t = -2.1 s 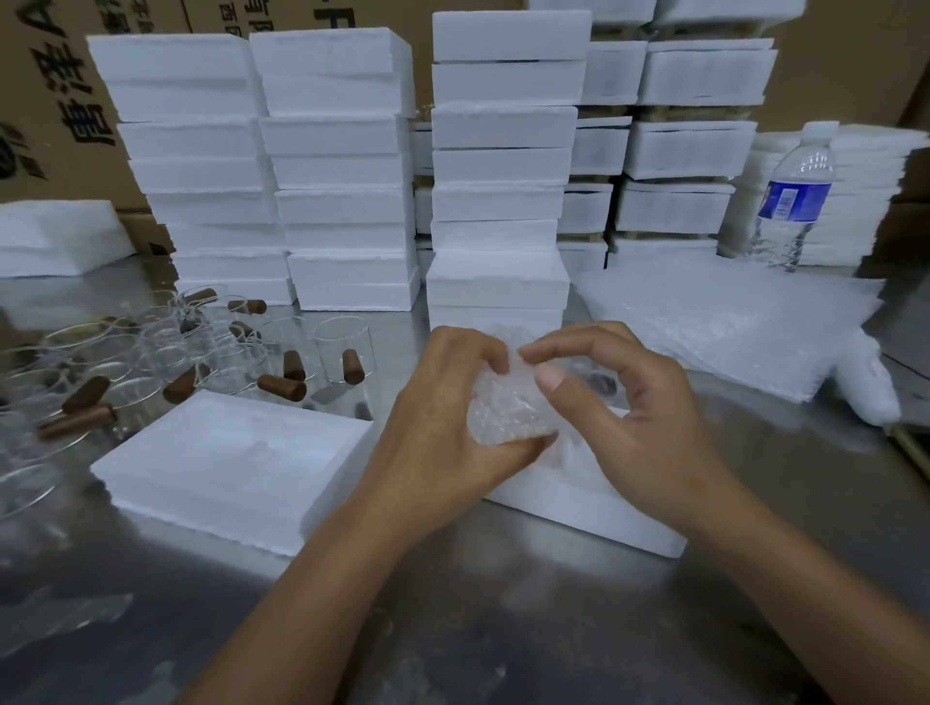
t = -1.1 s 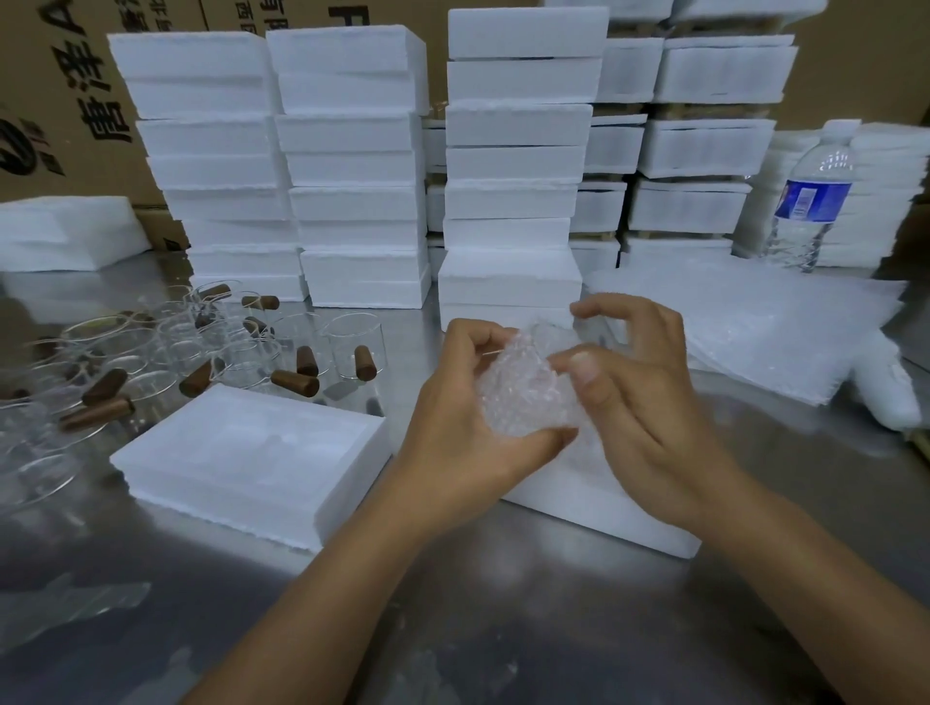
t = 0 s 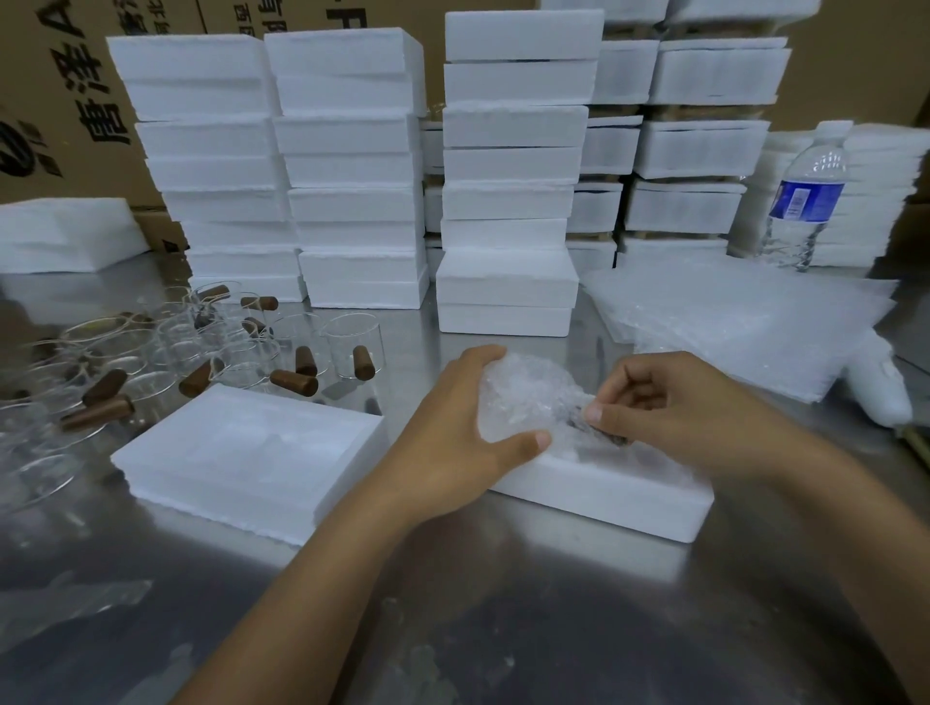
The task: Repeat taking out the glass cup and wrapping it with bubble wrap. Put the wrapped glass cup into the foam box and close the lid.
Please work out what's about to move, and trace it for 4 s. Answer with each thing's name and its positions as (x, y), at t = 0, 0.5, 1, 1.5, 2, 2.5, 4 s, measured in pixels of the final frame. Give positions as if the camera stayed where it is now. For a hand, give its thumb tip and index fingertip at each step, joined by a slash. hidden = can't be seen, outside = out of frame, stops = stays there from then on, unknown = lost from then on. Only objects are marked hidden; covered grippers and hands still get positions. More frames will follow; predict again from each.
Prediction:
white foam box lid: (251, 456) (251, 456) (242, 466) (418, 64) (639, 310) (612, 373) (599, 401)
left hand: (547, 428)/(508, 338) (554, 427)/(506, 362) (378, 445)/(373, 390) (398, 51)/outside (487, 306)/(490, 274) (449, 327)/(490, 328) (473, 367)/(491, 352)
right hand: (576, 413)/(589, 416) (629, 366)/(635, 379) (654, 349)/(644, 360) (646, 328)/(637, 338) (725, 267)/(682, 262) (667, 322)/(654, 347) (663, 367)/(647, 381)

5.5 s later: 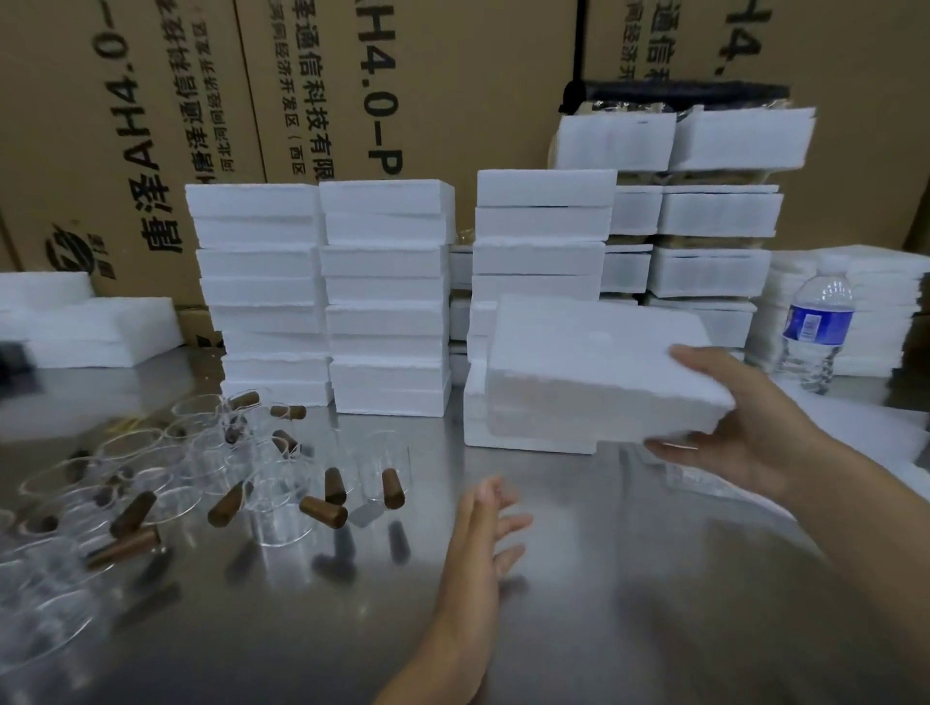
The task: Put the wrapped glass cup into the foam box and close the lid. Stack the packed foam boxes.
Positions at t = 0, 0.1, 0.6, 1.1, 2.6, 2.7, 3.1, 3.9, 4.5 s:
white foam box base: (599, 414) (576, 375) (539, 367) (536, 373) hidden hidden (542, 372) stops
white foam box lid: (603, 360) (585, 324) (544, 325) (543, 335) hidden hidden (545, 331) stops
left hand: (488, 484)/(517, 470) (503, 487)/(530, 485) (522, 475)/(542, 496) (527, 503)/(557, 509) unknown
right hand: (668, 363)/(653, 364) (636, 321)/(632, 335) (576, 307)/(583, 326) (578, 320)/(594, 363) unknown

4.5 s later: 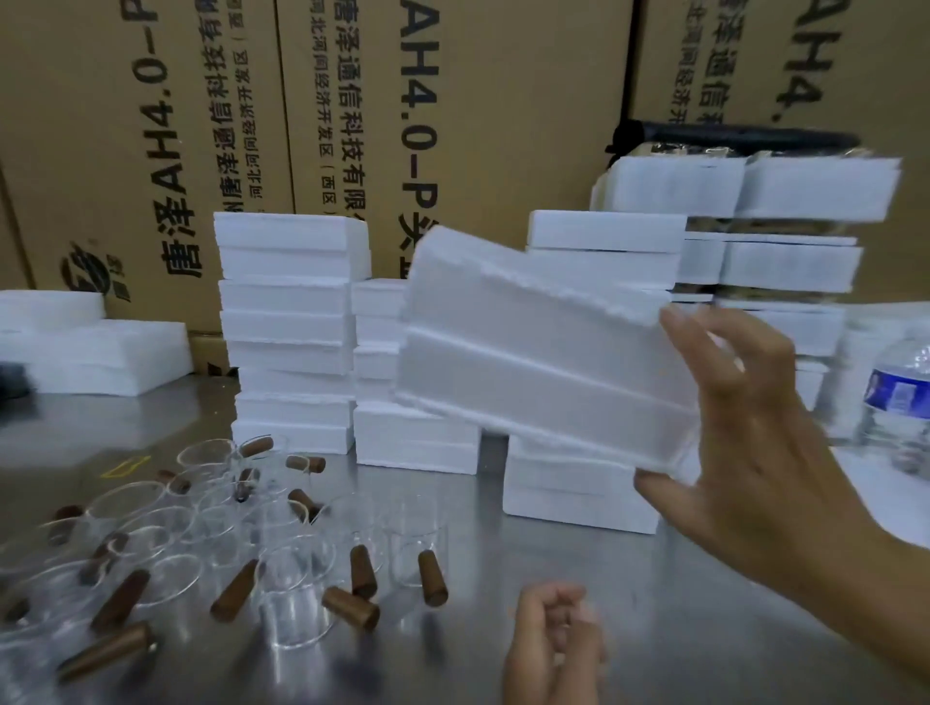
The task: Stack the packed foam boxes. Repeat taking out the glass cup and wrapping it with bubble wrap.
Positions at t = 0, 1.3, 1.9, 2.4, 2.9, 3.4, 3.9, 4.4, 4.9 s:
white foam box base: hidden outside (661, 685) stops
white foam box lid: hidden (645, 581) (300, 434) (256, 526) (242, 529) (231, 546) (242, 544) stops
glass cup with wooden handle: (417, 539) (417, 539) (417, 539) (417, 539) (412, 540) (435, 505) (543, 558) (506, 540) (491, 525)
bubble wrap sheet: hidden hidden hidden hidden hidden hidden hidden (893, 540) (915, 560)

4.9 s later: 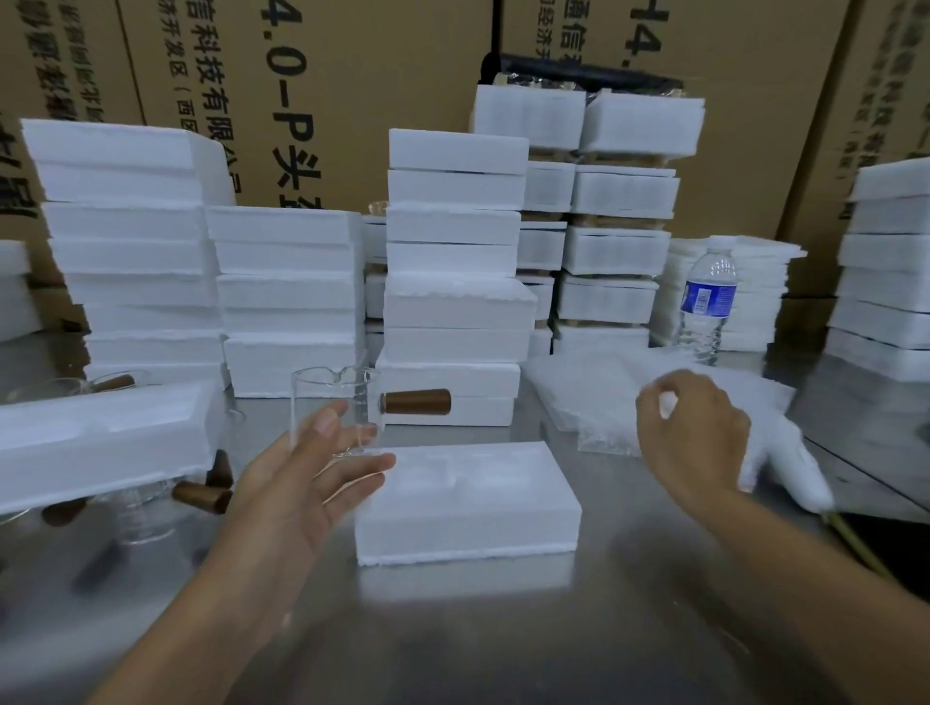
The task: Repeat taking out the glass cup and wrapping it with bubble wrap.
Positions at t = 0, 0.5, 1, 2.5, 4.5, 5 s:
glass cup with wooden handle: (337, 408) (252, 387) (355, 424) (587, 345) hidden (494, 420)
bubble wrap sheet: (676, 404) (456, 471) (429, 516) (399, 502) (506, 401) (510, 429)
left hand: (322, 420)/(353, 398) (219, 387)/(292, 379) (360, 441)/(375, 387) (471, 453)/(485, 467) (399, 377)/(383, 361) (452, 422)/(452, 408)
right hand: (655, 383)/(649, 388) (423, 536)/(441, 536) (458, 481)/(488, 382) (598, 393)/(576, 406) unknown

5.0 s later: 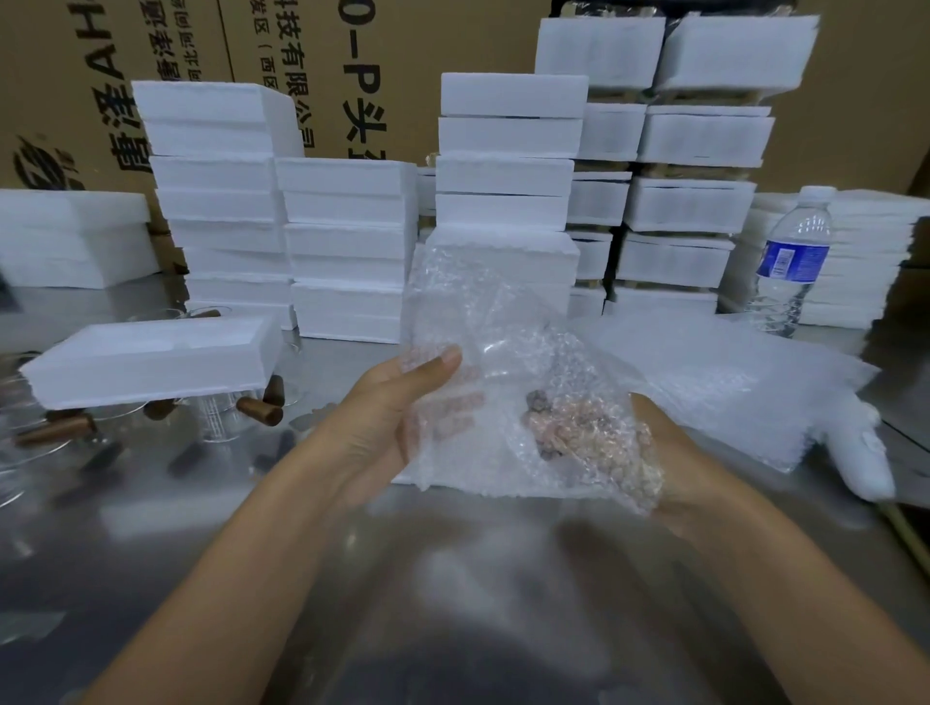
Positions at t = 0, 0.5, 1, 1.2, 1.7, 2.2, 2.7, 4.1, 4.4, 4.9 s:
glass cup with wooden handle: (501, 363) (488, 382) (432, 363) (435, 365) (495, 391) (511, 396) (524, 409) (506, 405) (504, 412) (501, 419)
bubble wrap sheet: (520, 375) (525, 396) (470, 351) (485, 351) (547, 360) (579, 368) (584, 369) (518, 331) (514, 344) (489, 362)
left hand: (457, 360)/(471, 352) (482, 365)/(508, 354) (420, 335)/(451, 320) (429, 353)/(451, 329) (488, 374)/(510, 333) (538, 425)/(517, 363) (560, 459)/(521, 342) (546, 443)/(519, 351) (544, 434)/(507, 396) (555, 447)/(519, 368)

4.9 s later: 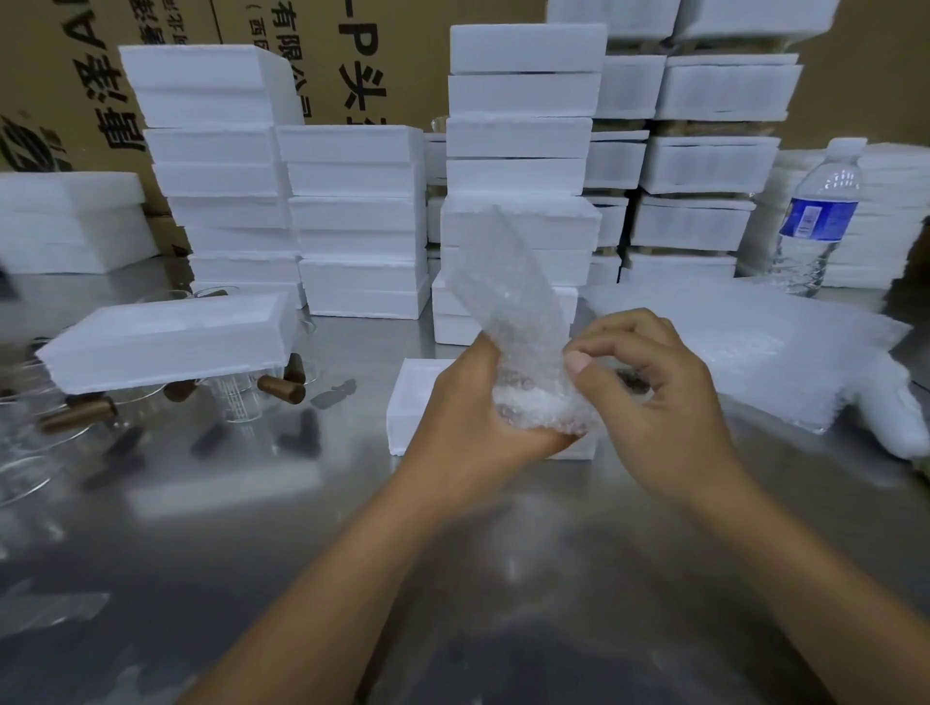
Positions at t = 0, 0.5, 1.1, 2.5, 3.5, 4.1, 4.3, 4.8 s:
glass cup with wooden handle: (541, 387) (543, 374) (568, 401) (526, 364) (481, 323) (465, 362) (467, 363) (466, 370)
bubble wrap sheet: (526, 329) (557, 346) (572, 398) (536, 361) (492, 323) (475, 360) (476, 361) (475, 369)
left hand: (597, 413)/(558, 333) (580, 398)/(550, 327) (602, 450)/(590, 323) (546, 346)/(507, 365) (462, 313)/(433, 295) (427, 332)/(426, 325) (432, 333)/(430, 317) (427, 342)/(426, 329)
right hand: (563, 352)/(557, 357) (602, 322)/(612, 299) (573, 359)/(574, 355) (587, 328)/(586, 317) (543, 306)/(541, 294) (522, 363)/(532, 331) (524, 367)/(533, 352) (533, 379)/(527, 355)

